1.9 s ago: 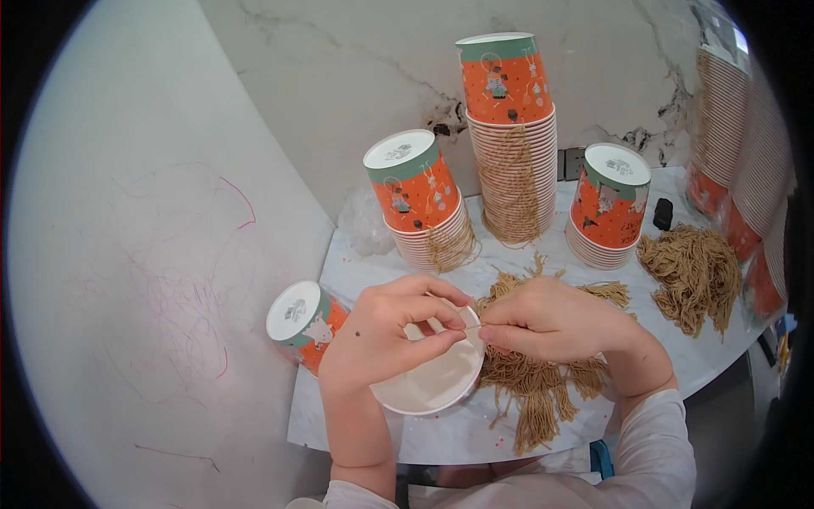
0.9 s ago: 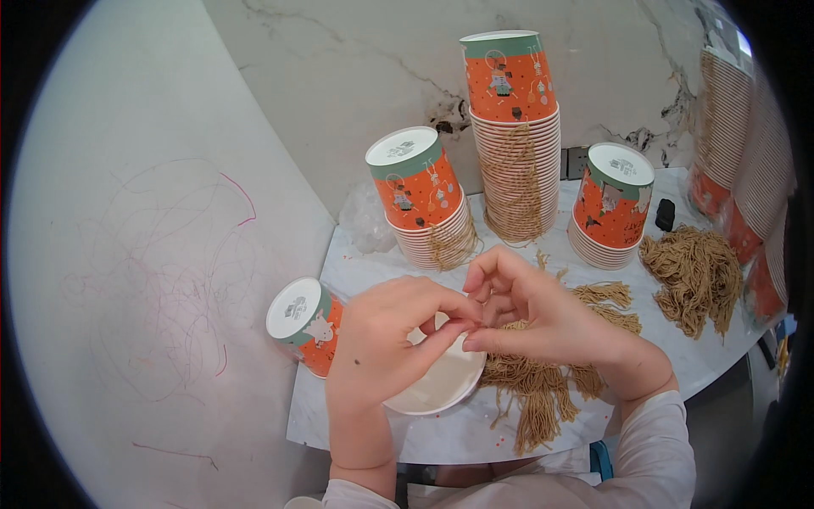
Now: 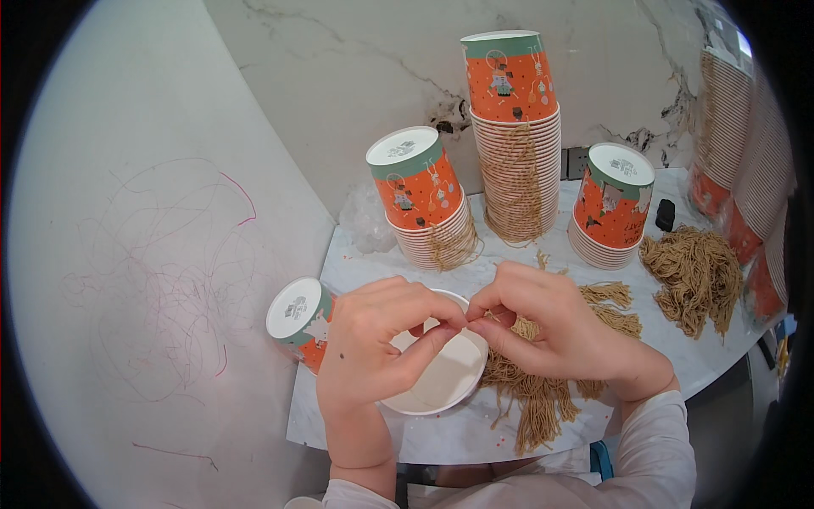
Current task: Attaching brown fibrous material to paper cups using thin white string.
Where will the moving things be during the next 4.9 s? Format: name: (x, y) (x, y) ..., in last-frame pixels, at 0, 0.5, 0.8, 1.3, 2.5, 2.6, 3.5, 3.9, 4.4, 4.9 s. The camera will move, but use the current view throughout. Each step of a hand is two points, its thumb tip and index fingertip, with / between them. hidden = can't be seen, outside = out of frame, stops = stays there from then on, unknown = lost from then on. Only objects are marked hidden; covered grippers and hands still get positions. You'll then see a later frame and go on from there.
orange Halloween paper cup: (435, 369) (427, 349) (443, 342) (470, 325) (496, 331) (497, 327) (489, 342) (494, 342) (500, 354) (516, 366)
piece of brown twine: (466, 326) (441, 343) (458, 327) (488, 295) hidden hidden hidden hidden (493, 290) (490, 298)
left hand: (443, 330)/(450, 321) (407, 308)/(407, 287) (432, 388)/(445, 339) (457, 341)/(465, 284) (496, 308)/(492, 266) (478, 283)/(486, 259) (479, 299)/(486, 292) (475, 294)/(474, 290) (475, 296)/(470, 292) (481, 297)/(478, 292)
right hand: (482, 328)/(481, 316) (482, 402)/(481, 393) (485, 339)/(484, 330) (506, 298)/(505, 286) (508, 295)/(508, 280) (508, 283)/(507, 269) (500, 294)/(498, 281) (519, 291)/(514, 278) (509, 292)/(502, 284) (499, 309)/(506, 293)

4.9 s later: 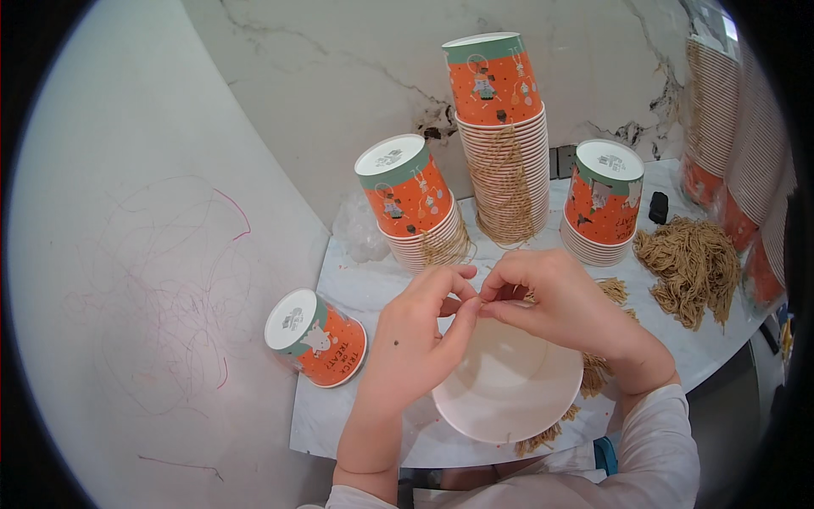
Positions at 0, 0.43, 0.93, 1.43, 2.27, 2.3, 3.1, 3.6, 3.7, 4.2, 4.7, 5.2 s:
piece of brown twine: (480, 303) (466, 301) (442, 360) (443, 386) (439, 374) (439, 374) (439, 364) (438, 363) (438, 362) (438, 363) (441, 363) (447, 357)
left hand: (470, 302)/(467, 298) (466, 306)/(459, 276) (453, 301)/(448, 254) (441, 293)/(432, 292) (451, 303)/(442, 293) (451, 301)/(443, 292) (459, 302)/(461, 290) (453, 303)/(452, 292) (453, 301)/(452, 291) (451, 292)/(448, 288) (456, 292)/(452, 282) (460, 278)/(461, 267)
right hand: (489, 313)/(496, 297) (491, 309)/(484, 300) (486, 304)/(480, 295) (477, 298)/(475, 290) (473, 292)/(473, 284) (473, 293)/(473, 284) (467, 302)/(463, 288) (475, 304)/(469, 298) (474, 301)/(470, 295) (462, 318)/(467, 301) (470, 309)/(470, 299) (476, 299)/(477, 286)

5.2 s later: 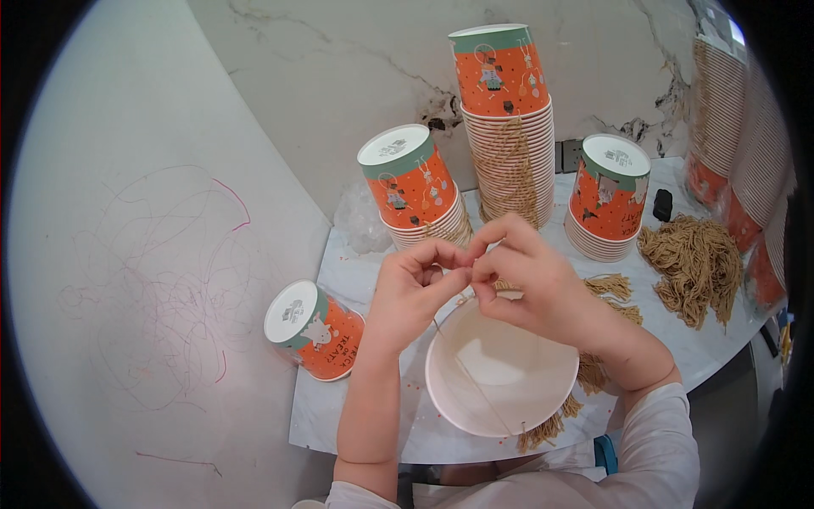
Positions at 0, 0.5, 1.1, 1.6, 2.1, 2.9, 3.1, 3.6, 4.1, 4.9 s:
orange Halloween paper cup: (501, 364) (497, 351) (500, 358) (508, 353) (504, 353) (498, 346) stops
left hand: (466, 271)/(467, 259) (468, 251)/(468, 242) (468, 257)/(466, 251) (474, 265)/(469, 261) (469, 268)/(461, 265) (468, 279)/(466, 263) (470, 276)/(468, 260) (474, 279)/(462, 270) (472, 279)/(465, 267) (470, 283)/(461, 273)
right hand: (482, 292)/(483, 279) (486, 253)/(487, 249) (485, 257)/(490, 255) (494, 270)/(495, 261) (489, 267)/(491, 260) (487, 270)/(488, 266) (488, 269)/(488, 265) (488, 269)/(487, 265) (488, 269)/(489, 267) (487, 275)/(489, 272)

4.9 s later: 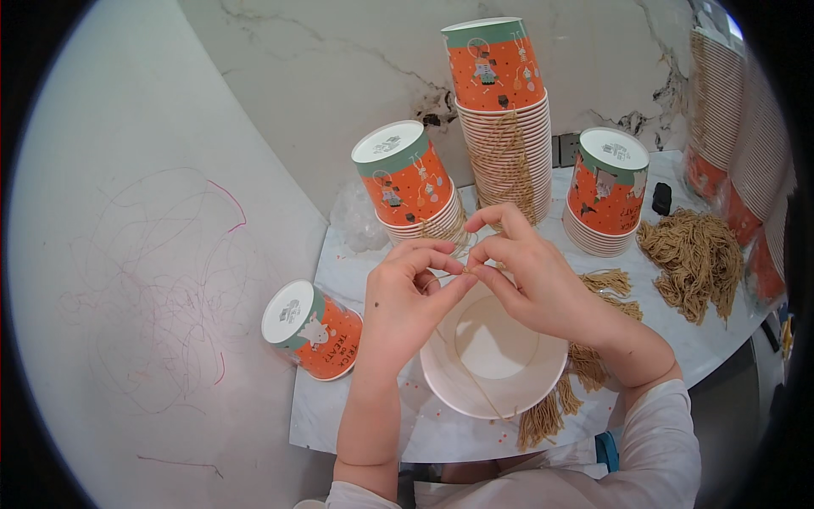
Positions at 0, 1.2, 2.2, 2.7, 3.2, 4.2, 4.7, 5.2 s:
orange Halloween paper cup: (495, 346) (493, 346) (496, 350) (506, 376) (493, 383) (477, 371) (467, 356) (466, 316)
piece of brown twine: (446, 341) (442, 341) (438, 337) (438, 346) (420, 343) (397, 336) (415, 311) (403, 303)
left hand: (467, 280)/(458, 270) (457, 275)/(452, 276) (441, 267)/(436, 266) (456, 272)/(450, 273) (444, 283)/(422, 264) (403, 290)/(368, 277) (425, 266)/(409, 256) (417, 296)/(400, 255)
right hand: (483, 272)/(485, 270) (476, 282)/(480, 271) (479, 290)/(484, 278) (469, 289)/(470, 287) (473, 310)/(473, 312) (484, 322)/(486, 318) (513, 343)/(482, 283) (522, 339)/(476, 248)

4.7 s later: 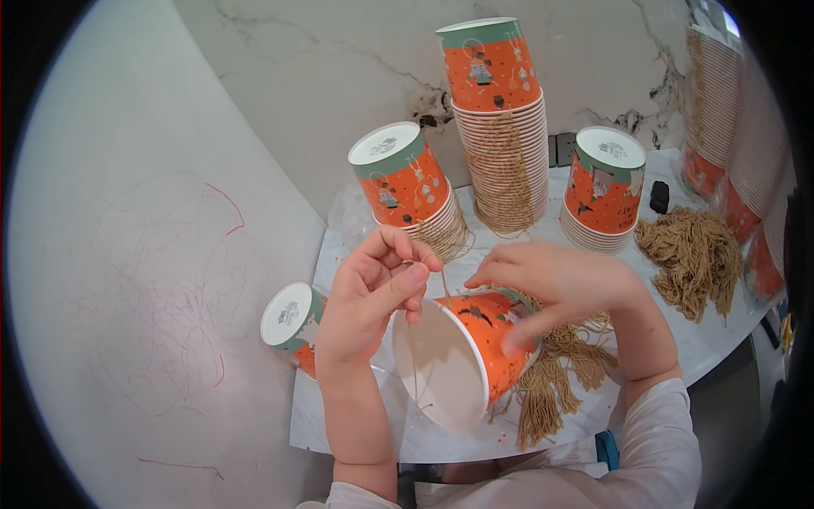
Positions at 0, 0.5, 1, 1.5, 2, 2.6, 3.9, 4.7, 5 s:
orange Halloween paper cup: (464, 356) (463, 317) (468, 228) (431, 136) (454, 118) (403, 78) (400, 167) (404, 170) (396, 173)
piece of brown twine: (412, 312) (399, 304) (375, 261) (369, 245) (360, 227) (309, 202) (393, 233) (400, 233) (405, 231)
left hand: (421, 267)/(406, 256) (414, 296)/(396, 256) (414, 258)/(381, 213) (404, 237)/(383, 226) (448, 295)/(425, 241) (419, 332)/(395, 250) (388, 325)/(361, 263) (383, 313)/(359, 264) (368, 272)/(352, 237)
right hand: (511, 343)/(479, 283) (520, 339)/(474, 248) (504, 266)/(495, 163) (536, 167)/(512, 145) (511, 141)/(541, 100) (414, 79)/(464, 12) (401, 163)/(426, 110) (414, 166)/(440, 114) (443, 216)/(443, 205)

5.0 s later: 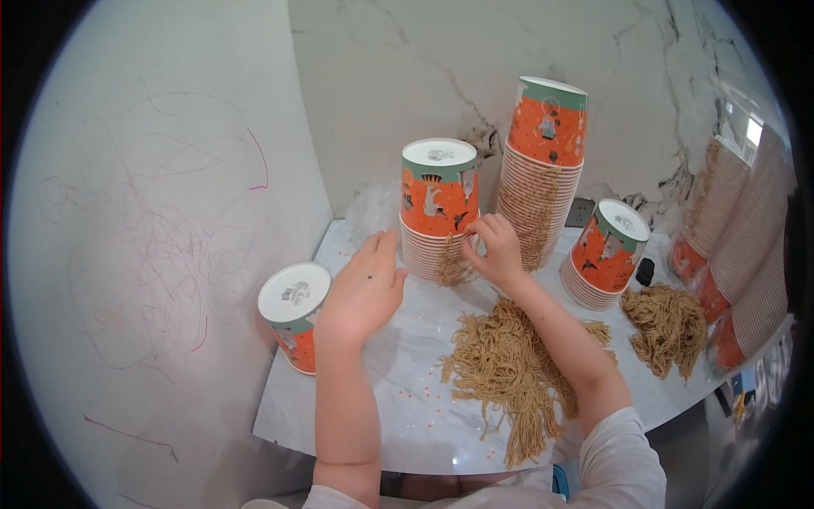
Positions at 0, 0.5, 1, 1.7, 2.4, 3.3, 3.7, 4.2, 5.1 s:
orange Halloween paper cup: (610, 246) (610, 246) (610, 246) (610, 246) (610, 246) (606, 246) (615, 246) (642, 213) (547, 270)
left hand: (401, 272)/(392, 233) (399, 284)/(402, 250) (404, 284)/(405, 250) (409, 287)/(404, 252) (411, 288)/(405, 253) (400, 291)/(396, 256) (396, 284)/(394, 248) (405, 286)/(402, 247) (514, 297)/(516, 260)
right hand: (467, 241)/(471, 230) (450, 243)/(458, 236) (453, 239)/(459, 235) (452, 238)/(456, 233) (545, 98)/(575, 77) (611, 241)/(621, 230) (624, 230)/(635, 221) (647, 213)/(660, 208) (587, 251)/(589, 259)

